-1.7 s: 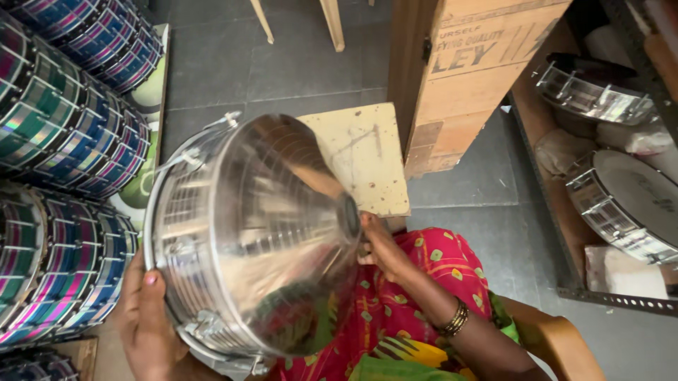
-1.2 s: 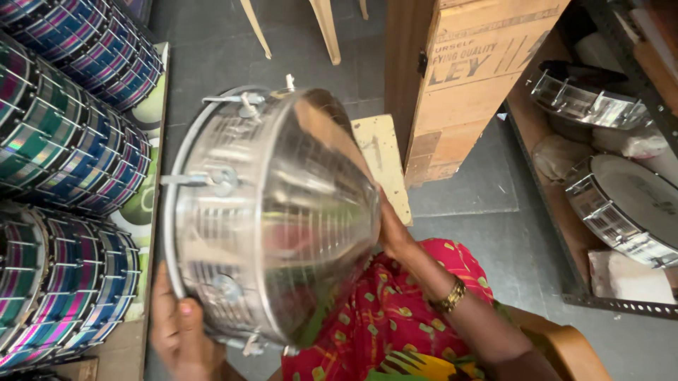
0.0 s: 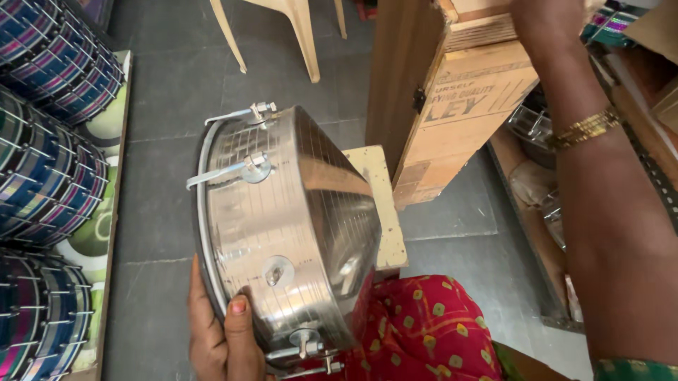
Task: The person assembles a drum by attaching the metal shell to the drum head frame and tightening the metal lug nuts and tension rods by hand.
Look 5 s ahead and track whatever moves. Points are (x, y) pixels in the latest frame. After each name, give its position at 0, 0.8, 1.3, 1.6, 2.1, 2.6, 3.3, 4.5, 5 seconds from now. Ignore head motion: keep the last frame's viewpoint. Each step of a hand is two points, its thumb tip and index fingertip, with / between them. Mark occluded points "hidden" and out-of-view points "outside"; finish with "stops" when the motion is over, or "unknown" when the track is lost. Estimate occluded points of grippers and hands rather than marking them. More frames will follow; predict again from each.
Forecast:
shiny steel conical drum: (286, 233) (298, 229) (301, 238) (305, 241) (313, 288) (307, 296) (314, 289) (301, 240) (299, 228)
hooked metal tension rod: hidden hidden hidden (313, 166) (244, 348) (237, 314) (230, 279) (264, 261) (257, 278)
left hand: (237, 293)/(204, 253) (252, 292)/(225, 252) (254, 277)/(226, 233) (259, 269)/(230, 225) (266, 283)/(230, 243) (265, 291)/(247, 245) (276, 281)/(228, 239) (254, 286)/(212, 257) (246, 291)/(205, 268)
right hand: outside (491, 1)/outside unknown

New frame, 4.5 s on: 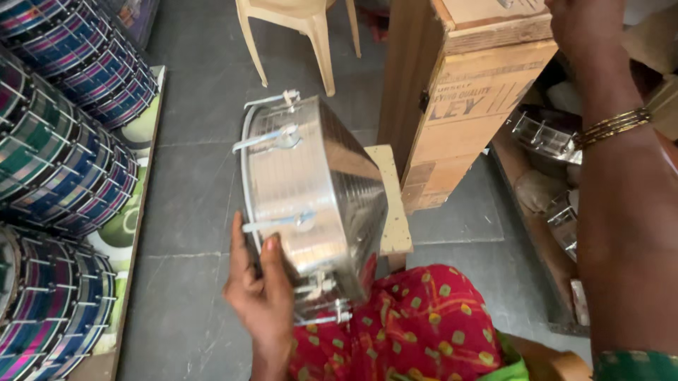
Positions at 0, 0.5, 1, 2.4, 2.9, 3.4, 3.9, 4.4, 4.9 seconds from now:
shiny steel conical drum: (309, 206) (308, 203) (317, 197) (317, 216) (317, 219) (315, 214) (311, 215) stops
hooked metal tension rod: (278, 222) (270, 243) (290, 216) (300, 203) (299, 204) (297, 201) (291, 202) (287, 195) (287, 198)
small metal lug nut: hidden hidden hidden (338, 200) (334, 190) (331, 195) (324, 200) (320, 197) (326, 191)
left hand: (268, 242)/(235, 217) (261, 250)/(227, 233) (280, 234)/(244, 207) (287, 221)/(266, 205) (287, 228)/(243, 201) (285, 225)/(265, 214) (282, 225)/(260, 209) (280, 220)/(260, 204) (278, 225)/(248, 204)

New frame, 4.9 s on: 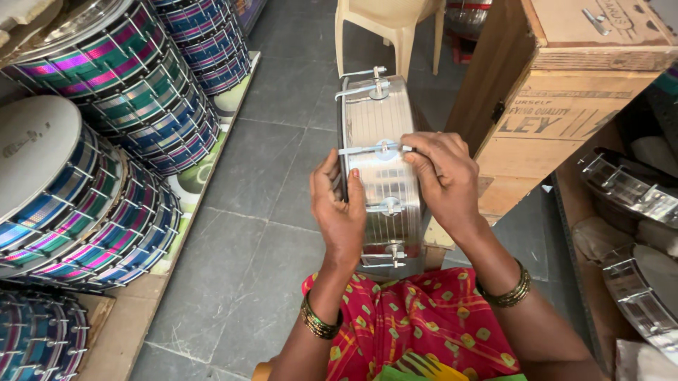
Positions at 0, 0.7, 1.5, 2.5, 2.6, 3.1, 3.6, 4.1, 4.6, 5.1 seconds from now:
shiny steel conical drum: (381, 171) (385, 177) (391, 180) (390, 181) (389, 180) (388, 179) (409, 178) (416, 179) (413, 181) (409, 179)
hooked metal tension rod: (370, 149) (376, 166) (387, 197) (380, 197) (379, 196) (379, 194) (401, 202) (413, 208) (410, 208) (405, 207)
small metal lug nut: (407, 148) (409, 164) (423, 196) (433, 190) (433, 190) (431, 193) (439, 200) (451, 206) (447, 207) (443, 206)
left hand: (354, 173)/(334, 150) (359, 191)/(339, 163) (368, 219)/(347, 190) (362, 216)/(340, 189) (361, 216)/(340, 189) (362, 216)/(340, 189) (382, 222)/(361, 193) (390, 228)/(371, 198) (387, 229)/(369, 202) (384, 227)/(363, 198)
right hand: (409, 155)/(406, 141) (411, 168)/(406, 154) (421, 200)/(421, 184) (429, 196)/(433, 182) (430, 197)/(430, 184) (433, 198)/(431, 185) (440, 202)/(442, 189) (450, 208)/(450, 195) (447, 210)/(444, 198) (446, 211)/(444, 197)

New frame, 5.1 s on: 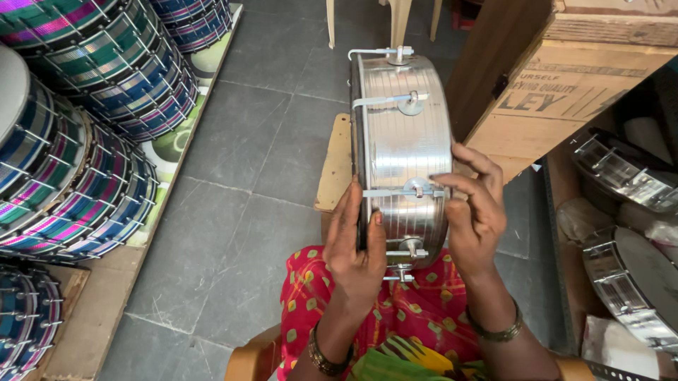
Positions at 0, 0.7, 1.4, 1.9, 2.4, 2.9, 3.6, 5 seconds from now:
shiny steel conical drum: (403, 162) (405, 163) (402, 164) (408, 166) (407, 166) (409, 167) stops
hooked metal tension rod: (397, 193) (394, 201) (393, 203) (396, 206) (395, 198) (399, 205) (408, 210) (397, 206)
small metal lug nut: (439, 193) (437, 202) (434, 202) (438, 206) (436, 198) (435, 207) (442, 213) (430, 210)
left hand: (373, 213)/(351, 182) (372, 221)/(345, 190) (368, 224)/(346, 191) (372, 225)/(349, 192) (372, 221)/(348, 185) (372, 223)/(352, 187) (380, 227)/(361, 195) (377, 223)/(355, 187)
right hand: (442, 198)/(440, 182) (436, 207)/(440, 191) (437, 207)/(437, 193) (436, 210)/(438, 200) (441, 190)/(458, 159) (447, 188)/(502, 129) (445, 172)/(503, 120) (425, 213)/(432, 203)

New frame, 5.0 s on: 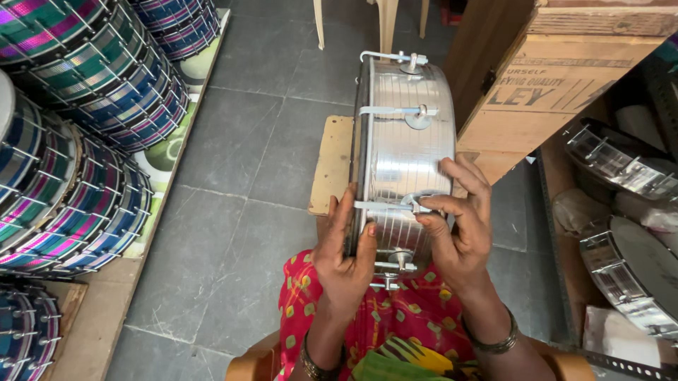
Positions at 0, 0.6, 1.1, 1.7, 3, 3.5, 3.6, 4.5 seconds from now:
shiny steel conical drum: (404, 169) (397, 158) (395, 153) (391, 150) (388, 154) (392, 154) (392, 152) (387, 140)
hooked metal tension rod: (390, 206) (380, 188) (381, 172) (378, 145) (375, 138) (381, 132) (381, 128) (372, 105)
small metal lug nut: (423, 208) (411, 191) (415, 172) (410, 147) (405, 138) (411, 132) (410, 128) (401, 102)
left hand: (370, 224)/(346, 189) (360, 209)/(336, 174) (363, 196)/(338, 160) (357, 171)/(336, 133) (355, 166)/(337, 130) (361, 158)/(343, 122) (360, 154)/(342, 120) (355, 134)/(335, 99)
right hand: (418, 212)/(425, 202) (408, 199)/(414, 183) (408, 175)/(414, 166) (397, 227)/(403, 214) (399, 209)/(402, 204) (406, 200)/(407, 194) (406, 206)/(411, 197) (397, 232)/(399, 228)

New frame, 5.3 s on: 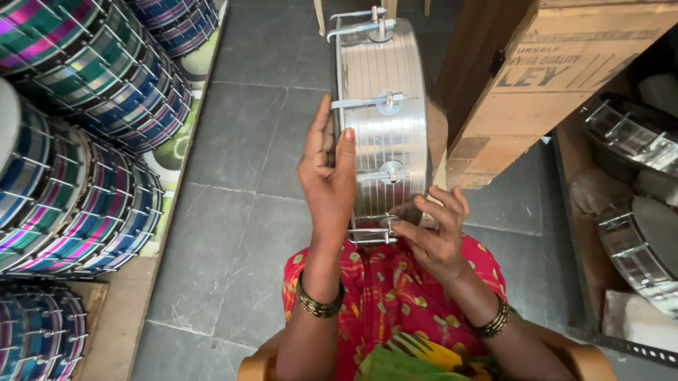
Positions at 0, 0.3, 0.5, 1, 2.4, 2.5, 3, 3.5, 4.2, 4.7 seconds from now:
shiny steel conical drum: (386, 129) (386, 129) (383, 132) (383, 127) (400, 214) (398, 210) (401, 220) (425, 161) (402, 162) (394, 147)
hooked metal tension rod: (367, 102) (367, 102) (364, 104) (363, 99) (380, 160) (376, 147) hidden hidden hidden hidden
small metal lug nut: (397, 97) (399, 99) (395, 100) (394, 96) (416, 160) (412, 148) hidden hidden hidden hidden
left hand: (349, 132)/(325, 97) (349, 133)/(326, 98) (346, 132)/(323, 96) (345, 128)/(320, 91) (385, 192)/(358, 133) (378, 186)/(354, 124) (415, 278)/(389, 174) (392, 257)/(384, 170) (394, 211)/(355, 161) (369, 159)/(335, 110)
right hand: (397, 231)/(395, 228) (391, 234)/(391, 230) (389, 238)/(390, 230) (387, 238)/(387, 229) (472, 199)/(456, 169) (475, 192)/(441, 179) (460, 209)/(433, 199) (507, 154)/(480, 124) (473, 137)/(457, 120) (571, 67)/(564, 55)

